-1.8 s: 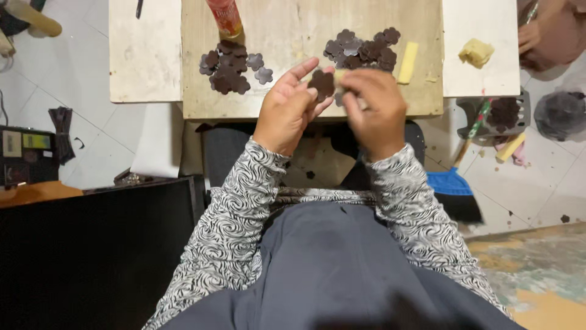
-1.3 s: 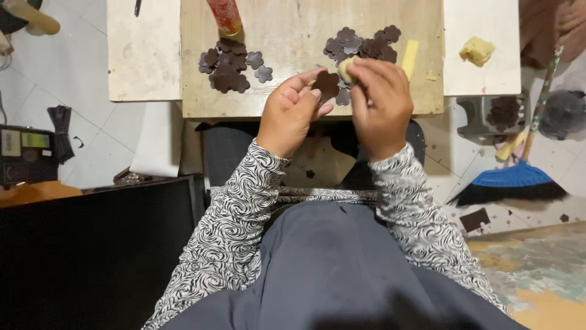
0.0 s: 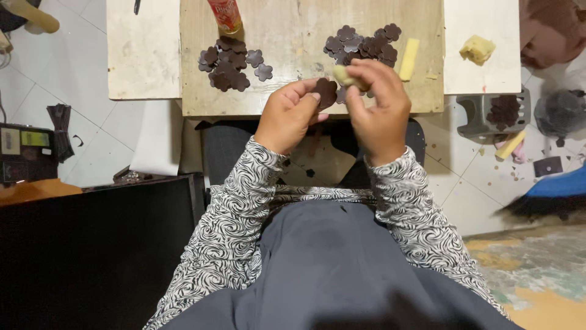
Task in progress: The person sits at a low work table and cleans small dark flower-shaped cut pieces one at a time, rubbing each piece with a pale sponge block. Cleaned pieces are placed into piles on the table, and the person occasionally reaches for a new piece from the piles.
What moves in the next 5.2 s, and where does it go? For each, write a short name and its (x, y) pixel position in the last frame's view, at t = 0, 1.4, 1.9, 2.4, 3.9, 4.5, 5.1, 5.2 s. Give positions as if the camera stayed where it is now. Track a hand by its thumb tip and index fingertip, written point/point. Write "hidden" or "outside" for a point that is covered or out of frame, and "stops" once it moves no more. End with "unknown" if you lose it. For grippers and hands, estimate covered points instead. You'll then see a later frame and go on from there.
small pale yellow sponge block: (342, 74) (319, 90) (342, 72) (317, 89) (319, 80) (316, 91) (324, 87) (321, 87)
dark brown flower-shaped piece: (324, 93) (317, 79) (315, 85) (317, 77) (320, 92) (311, 82) (312, 91) (310, 89)
left hand: (316, 96)/(327, 85) (305, 83)/(319, 67) (304, 88)/(317, 73) (301, 88)/(314, 72) (318, 104)/(330, 89) (297, 86)/(309, 79) (311, 101)/(320, 86) (315, 100)/(323, 86)
right hand: (351, 89)/(351, 72) (320, 108)/(317, 98) (341, 85)/(339, 72) (328, 101)/(325, 87) (332, 94)/(327, 78) (323, 109)/(319, 97) (333, 94)/(326, 80) (330, 97)/(324, 82)

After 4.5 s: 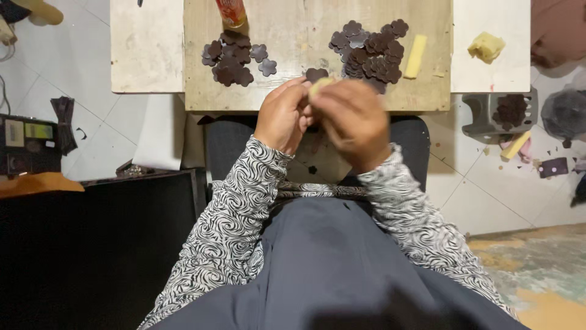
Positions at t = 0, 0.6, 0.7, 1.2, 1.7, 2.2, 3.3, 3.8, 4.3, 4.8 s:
small pale yellow sponge block: (320, 88) (329, 83) (326, 83) (345, 103) (349, 119) (324, 69) (283, 71) (337, 100) (391, 118) (395, 118)
dark brown flower-shaped piece: (316, 78) (316, 87) (314, 85) (299, 92) hidden hidden hidden hidden hidden hidden
dark brown flower-shaped piece: (347, 91) (347, 91) (347, 91) (347, 91) (347, 91) (347, 91) (347, 91) (347, 91) (347, 91) (329, 85)
left hand: (302, 82)/(314, 75) (315, 97)/(325, 83) (319, 97)/(328, 82) (302, 95)/(307, 90) (274, 75)/(243, 61) (385, 137)/(380, 117) (390, 167)/(401, 156) (372, 138)/(372, 132) (341, 94)/(333, 80) (328, 84)/(321, 73)
right hand: (327, 106)/(324, 94) (337, 91)/(331, 76) (335, 93)/(329, 78) (353, 105)/(351, 95) (354, 121)/(354, 111) (325, 95)/(324, 75) (293, 76)/(285, 71) (340, 110)/(339, 87) (391, 122)/(397, 110) (394, 120)/(401, 107)

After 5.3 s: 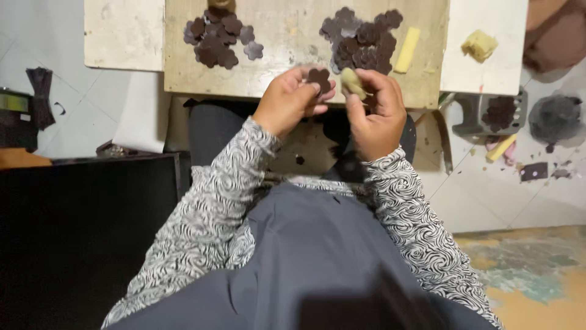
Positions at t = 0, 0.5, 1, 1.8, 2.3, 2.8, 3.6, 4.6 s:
small pale yellow sponge block: (352, 82) (314, 71) (300, 80) (294, 95) (300, 88) (311, 87) (299, 90) (291, 101)
dark brown flower-shaped piece: (318, 81) (290, 85) (285, 91) (284, 87) (284, 89) (288, 88) (288, 96) (282, 98)
left hand: (314, 86)/(322, 74) (292, 93)/(304, 80) (288, 95)/(304, 84) (288, 91)/(302, 90) (288, 94)/(303, 88) (291, 94)/(306, 90) (293, 100)/(309, 91) (282, 103)/(295, 100)
right hand: (352, 95)/(360, 75) (322, 82)/(315, 62) (312, 94)/(301, 76) (307, 104)/(297, 95) (307, 101)/(301, 93) (312, 95)/(308, 85) (314, 97)/(307, 83) (300, 109)/(295, 96)

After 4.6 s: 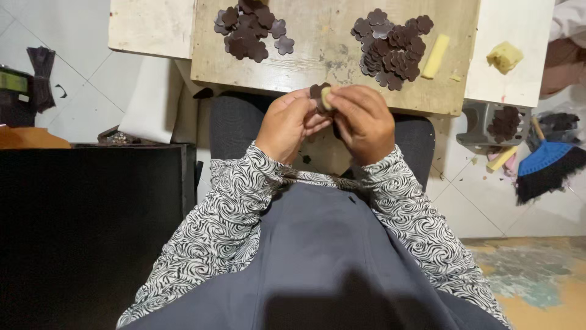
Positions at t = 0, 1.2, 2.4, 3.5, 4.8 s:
small pale yellow sponge block: (326, 98) (333, 99) (335, 100) (340, 102) (354, 91)
dark brown flower-shaped piece: (320, 94) (323, 103) (318, 96) (326, 94) (328, 111)
left hand: (312, 100)/(326, 97) (314, 104)/(334, 96) (310, 97)/(326, 99) (323, 103)/(337, 90) (321, 114)/(334, 105)
right hand: (333, 106)/(332, 93) (340, 103)/(338, 90) (338, 105)/(335, 95) (351, 101)/(351, 93) (360, 99)/(356, 83)

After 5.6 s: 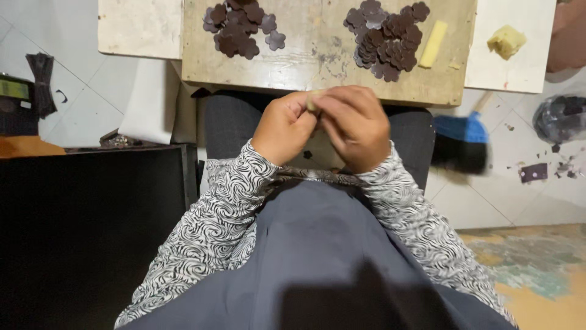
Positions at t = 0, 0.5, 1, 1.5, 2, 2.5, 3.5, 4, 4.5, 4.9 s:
small pale yellow sponge block: (313, 102) (333, 89) (328, 88) (311, 98) (321, 96) (347, 83) hidden hidden (350, 81) (340, 90)
dark brown flower-shaped piece: (322, 105) (321, 103) (319, 101) (323, 88) (320, 92) (316, 92) (317, 105) (319, 99) (312, 90) (314, 98)
left hand: (314, 110)/(330, 100) (312, 108)/(327, 95) (310, 107)/(328, 93) (318, 104)/(335, 92) (313, 107)/(331, 90) (300, 109)/(314, 96) (313, 109)/(331, 93) (305, 109)/(322, 94) (298, 107)/(312, 92) (308, 104)/(318, 86)
right hand: (333, 107)/(329, 93) (340, 100)/(337, 84) (340, 100)/(334, 84) (333, 109)/(329, 92) (334, 103)/(329, 88) (353, 91)/(351, 78) (332, 102)/(326, 86) (350, 90)/(346, 78) (356, 91)/(356, 78) (344, 96)/(347, 76)

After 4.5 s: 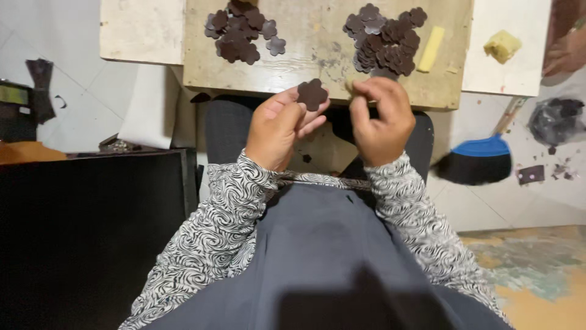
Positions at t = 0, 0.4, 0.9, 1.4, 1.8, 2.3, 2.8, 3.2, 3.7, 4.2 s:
small pale yellow sponge block: (351, 86) (341, 95) (336, 94) (354, 85) (354, 88) (361, 92) (350, 97) (335, 95) (320, 32) (298, 8)
dark brown flower-shaped piece: (312, 94) (315, 103) (319, 99) (318, 96) (324, 98) (334, 107) (331, 97) (314, 88) (294, 77) (342, 97)
left hand: (299, 111)/(312, 96) (309, 109)/(318, 90) (313, 107)/(324, 96) (310, 107)/(322, 93) (308, 106)/(321, 93) (321, 113)/(338, 104) (335, 103)/(337, 94) (326, 109)/(333, 96) (292, 81)/(293, 58) (346, 98)/(344, 93)
right hand: (356, 96)/(356, 82) (345, 100)/(348, 81) (341, 97)/(343, 81) (358, 94)/(354, 78) (362, 94)/(363, 80) (371, 93)/(375, 77) (361, 104)/(360, 97) (341, 102)/(347, 77) (323, 39)/(326, 24) (305, 12)/(306, 1)

